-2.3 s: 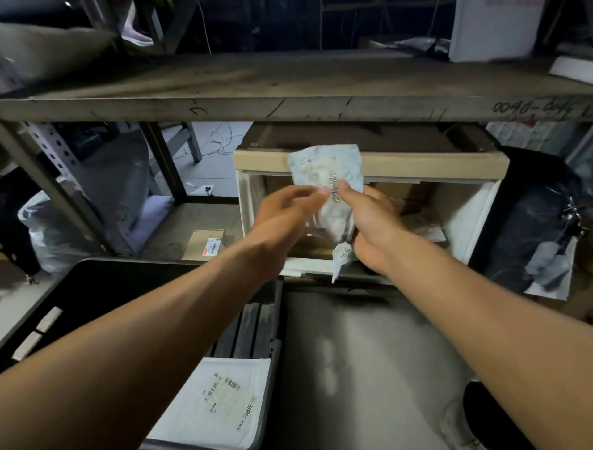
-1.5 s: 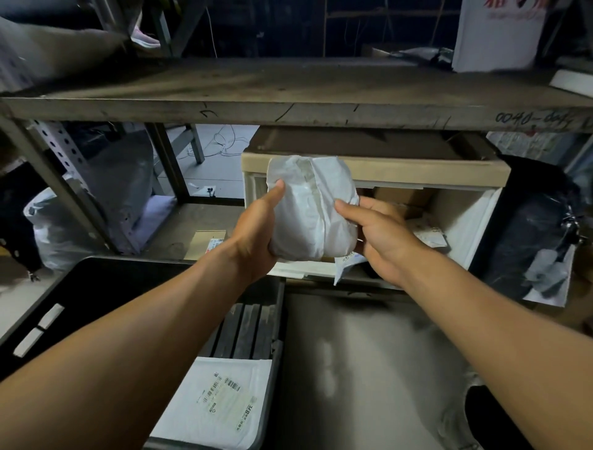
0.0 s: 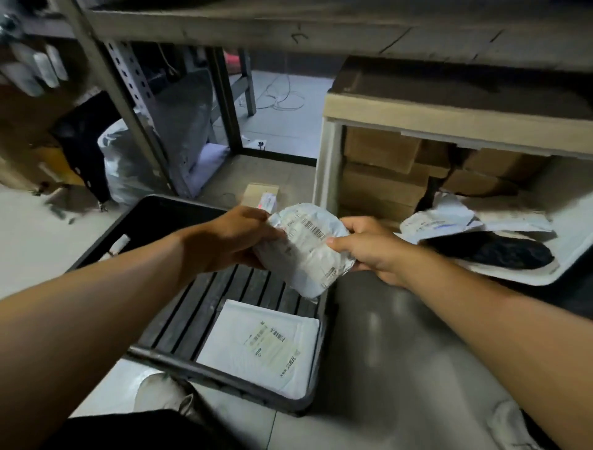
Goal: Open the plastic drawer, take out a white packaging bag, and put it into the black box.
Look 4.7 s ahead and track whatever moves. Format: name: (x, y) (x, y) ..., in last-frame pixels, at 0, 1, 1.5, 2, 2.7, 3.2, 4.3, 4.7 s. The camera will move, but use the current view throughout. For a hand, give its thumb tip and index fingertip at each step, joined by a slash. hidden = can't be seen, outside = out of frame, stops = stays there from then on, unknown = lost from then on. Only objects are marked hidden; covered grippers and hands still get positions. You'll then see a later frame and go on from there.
small bluish-white mailer bag: (304, 249) (281, 360) (281, 355) stops
white mailer bag with handwriting and blue mark: (439, 219) (439, 219) (439, 219) (439, 219) (432, 213) (426, 179) (423, 153) (403, 169)
left hand: (283, 234)/(284, 233) (243, 360)/(247, 365) (252, 320)/(253, 299) (392, 264)/(404, 209) (422, 247)/(416, 208) (408, 164)/(410, 173) (446, 210)/(420, 169) (411, 158)/(417, 151)
right hand: (327, 241)/(320, 236) (300, 342)/(296, 343) (295, 329)/(293, 318) (432, 264)/(420, 228) (460, 206)/(449, 205) (438, 160)/(444, 162) (430, 161)/(428, 169) (432, 164)/(431, 166)

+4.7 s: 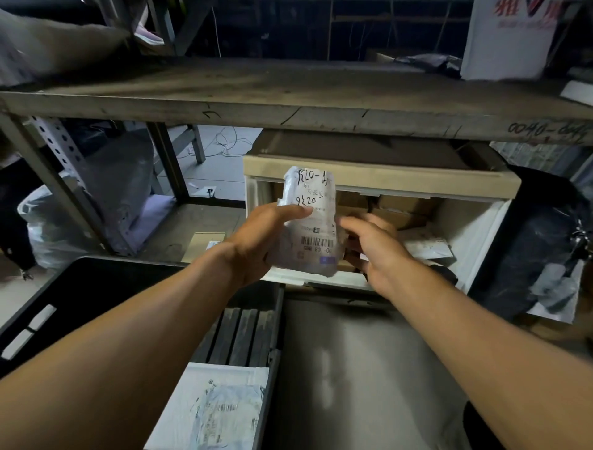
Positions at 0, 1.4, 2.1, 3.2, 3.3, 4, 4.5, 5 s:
white mailer bag with handwriting and blue mark: (309, 221) (324, 218) (310, 222) (243, 300) (230, 311) (237, 423) (241, 421) (231, 413)
left hand: (309, 213)/(316, 206) (295, 201)/(315, 218) (278, 223)/(284, 218) (215, 304)/(210, 296) (200, 323)/(192, 321) (195, 426)/(188, 428) (200, 439)/(187, 439) (223, 375)/(216, 333)
right hand: (333, 215)/(334, 216) (325, 217)/(321, 213) (330, 231)/(334, 221) (268, 299)/(262, 282) (249, 301)/(241, 290) (237, 377)/(228, 376) (255, 380)/(246, 382) (258, 341)/(247, 322)

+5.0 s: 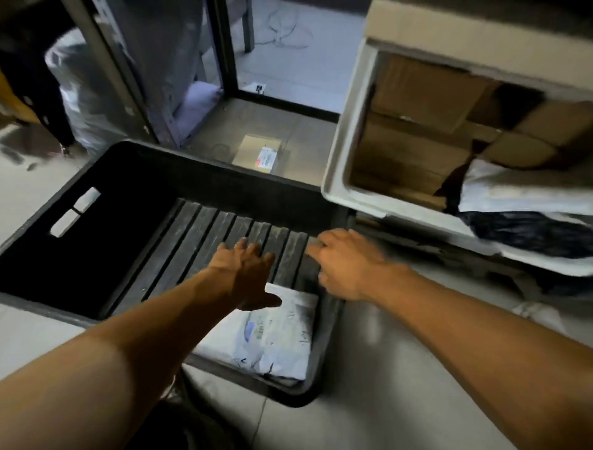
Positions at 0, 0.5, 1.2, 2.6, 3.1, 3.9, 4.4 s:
white padded mailer marked 0473: (528, 190) (528, 190) (505, 181) (417, 189) (416, 199) (415, 186) (431, 187)
left hand: (280, 302)/(271, 255) (471, 255)/(469, 194) (502, 204)/(501, 167) (405, 165)/(408, 167) (398, 168)/(381, 167) (420, 170)/(398, 169) (398, 174)/(365, 148)
right hand: (322, 273)/(308, 250) (520, 247)/(510, 213) (576, 186)/(562, 179) (449, 200)/(443, 189) (434, 194)/(429, 177) (447, 183)/(469, 157) (452, 182)/(448, 174)

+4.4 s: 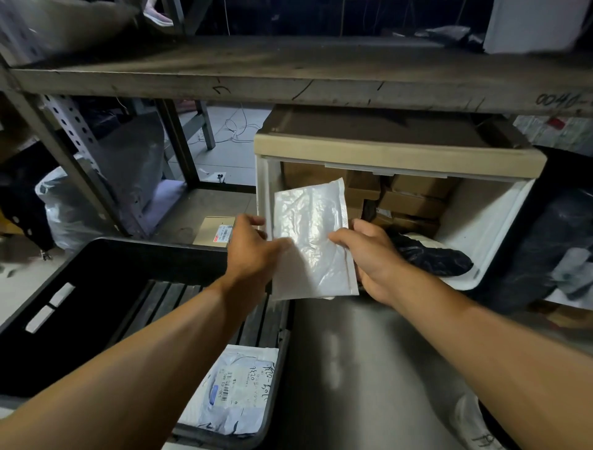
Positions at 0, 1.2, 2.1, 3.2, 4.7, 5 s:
white padded mailer marked 0473: (313, 240) (262, 240) (176, 330) (193, 380) stops
black plastic parcel with white label: (431, 257) (431, 257) (431, 257) (431, 257) (399, 245) (407, 235)
left hand: (292, 234)/(269, 220) (230, 249)/(219, 241) (143, 355)/(149, 354) (196, 334)/(189, 304) (394, 253)/(378, 239) (390, 218)/(388, 244)
right hand: (328, 235)/(325, 229) (305, 252)/(304, 245) (206, 317)/(198, 307) (233, 312)/(233, 291) (416, 246)/(413, 226) (439, 245)/(428, 218)

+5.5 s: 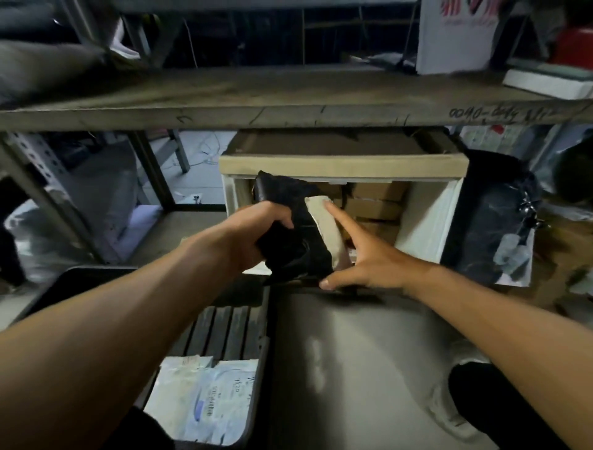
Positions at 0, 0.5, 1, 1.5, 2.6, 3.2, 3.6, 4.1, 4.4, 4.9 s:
black plastic parcel with white label: (301, 229) (294, 225) (306, 229) (285, 228) (309, 232) (286, 223) (283, 246) (236, 289) (204, 329) (193, 391)
left hand: (290, 229)/(292, 217) (269, 226)/(279, 225) (262, 233)/(243, 215) (305, 213)/(310, 222) (285, 216)/(271, 221) (311, 206)/(305, 220) (265, 226)/(279, 223) (215, 246)/(231, 266) (190, 298)/(188, 301) (184, 364)/(182, 350)
right hand: (318, 290)/(320, 205) (315, 207)/(316, 219) (315, 211)/(321, 214) (313, 225)/(301, 214) (318, 214)/(332, 207) (284, 261)/(278, 232) (301, 233)/(322, 208) (251, 275)/(270, 242) (199, 312)/(234, 264) (202, 378)/(214, 354)

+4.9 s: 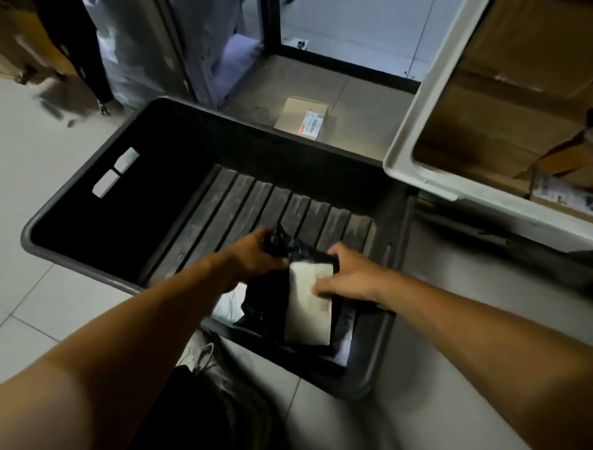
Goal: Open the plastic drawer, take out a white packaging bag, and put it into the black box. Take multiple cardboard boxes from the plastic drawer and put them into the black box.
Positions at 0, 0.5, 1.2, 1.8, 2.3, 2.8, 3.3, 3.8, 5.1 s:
black plastic parcel with white label: (292, 295) (300, 307) (307, 310) stops
small brown cardboard box: (537, 42) (537, 42) (537, 42) (537, 42) (554, 55) (552, 112) (591, 128) (564, 112) (578, 95)
left hand: (287, 265)/(283, 245) (282, 296)/(289, 280) (370, 283)/(381, 207) outside/(564, 20) (584, 40)/(579, 38) outside/(521, 83) outside (572, 71)/(567, 13) (589, 15)/(582, 32)
right hand: (310, 291)/(322, 265) (334, 324)/(346, 303) (454, 290)/(448, 225) outside outside outside outside outside outside

